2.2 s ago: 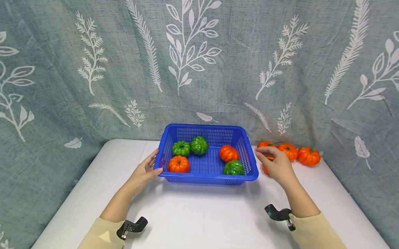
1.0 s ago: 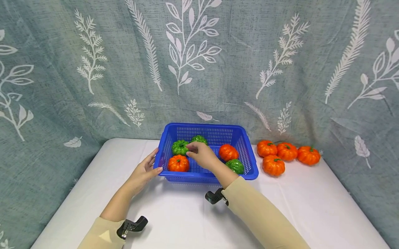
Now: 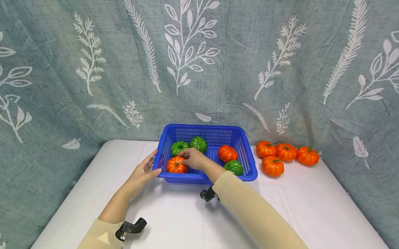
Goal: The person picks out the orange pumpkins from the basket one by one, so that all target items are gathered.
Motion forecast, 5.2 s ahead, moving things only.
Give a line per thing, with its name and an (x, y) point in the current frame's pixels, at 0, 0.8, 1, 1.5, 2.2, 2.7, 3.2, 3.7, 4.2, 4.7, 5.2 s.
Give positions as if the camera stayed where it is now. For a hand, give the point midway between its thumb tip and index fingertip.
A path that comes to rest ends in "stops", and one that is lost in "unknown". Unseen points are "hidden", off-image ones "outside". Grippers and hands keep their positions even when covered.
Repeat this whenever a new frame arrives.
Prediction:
orange toy pumpkin: (177, 165) (182, 158) (189, 151) (212, 149) (266, 154) (290, 161) (298, 168) stops
right hand: (185, 158) (190, 150) (198, 144) (223, 142) (278, 150) (300, 157) (308, 163) (306, 165) (304, 166) (303, 165) (303, 159)

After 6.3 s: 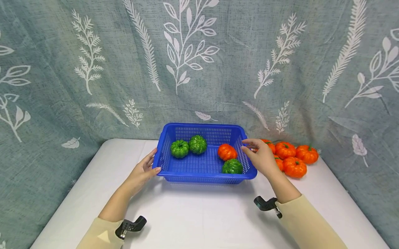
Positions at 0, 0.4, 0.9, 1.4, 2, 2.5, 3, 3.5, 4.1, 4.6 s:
orange toy pumpkin: (228, 153) (228, 153) (226, 153) (225, 152) (223, 152) (224, 152) (224, 152) (225, 148) (246, 146) (281, 152)
right hand: (245, 144) (232, 145) (227, 146) (226, 148) (225, 147) (226, 144) (226, 146) (229, 143) (253, 140) (287, 146)

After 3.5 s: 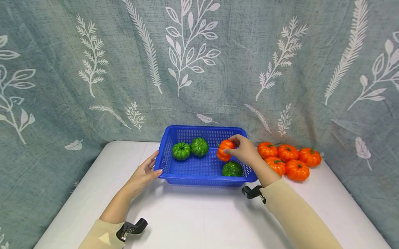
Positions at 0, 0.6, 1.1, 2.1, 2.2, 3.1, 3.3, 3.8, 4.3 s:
orange toy pumpkin: (226, 150) (248, 148) (283, 154) (327, 169) (327, 171) (327, 181) (328, 182) (325, 180) (322, 176)
right hand: (230, 145) (255, 142) (289, 149) (335, 165) (334, 166) (336, 176) (337, 178) (336, 178) (332, 174)

